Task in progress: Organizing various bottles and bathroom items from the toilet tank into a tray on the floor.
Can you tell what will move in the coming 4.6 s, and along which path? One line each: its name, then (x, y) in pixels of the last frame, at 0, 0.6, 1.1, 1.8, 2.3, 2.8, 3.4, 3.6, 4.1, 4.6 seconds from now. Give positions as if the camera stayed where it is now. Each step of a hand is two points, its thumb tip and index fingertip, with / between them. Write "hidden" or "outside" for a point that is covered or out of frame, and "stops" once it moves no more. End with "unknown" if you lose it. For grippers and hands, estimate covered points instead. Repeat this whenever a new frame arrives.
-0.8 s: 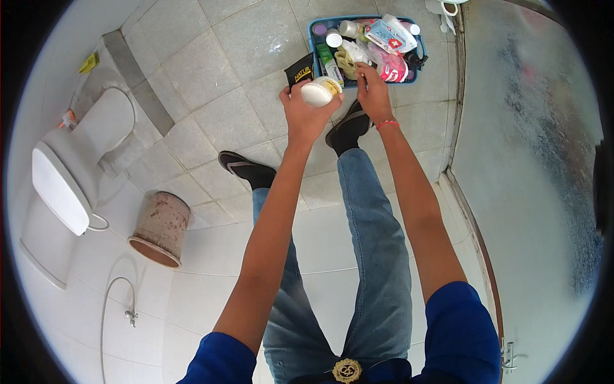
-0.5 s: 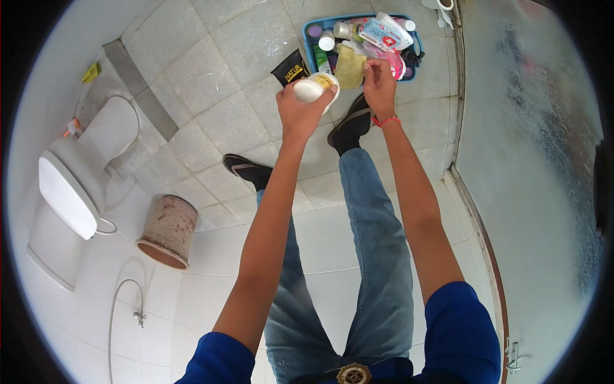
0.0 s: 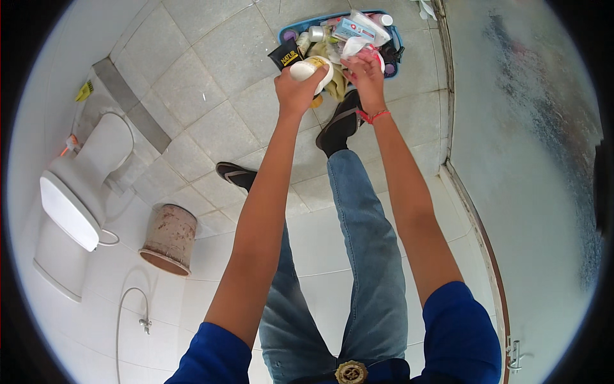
white bottle and black tube bunch: (303, 66) (288, 72) (312, 52) (334, 52) (322, 55) stops
yellow cloth: (333, 75) (323, 61) (397, 90) (423, 32) (353, 95) (339, 89) (355, 198) (360, 236) outside hidden
white toilet paper roll: outside outside outside (435, 10) (361, 55) (333, 45) (344, 40) stops
left hand: (329, 68)/(303, 69) (305, 71)/(288, 75) (332, 57)/(308, 59) (349, 84)/(308, 66) (310, 70)/(292, 74) (302, 104)/(295, 109) (342, 169)/(345, 167) (323, 203)/(325, 199) unknown
right hand: (357, 62)/(362, 55) (329, 85)/(327, 76) (422, 96)/(419, 88) (428, 17)/(433, 18) (362, 82)/(364, 78) (339, 75)/(343, 68) (371, 196)/(364, 193) (392, 245)/(381, 234) (547, 205)/(534, 136) unknown

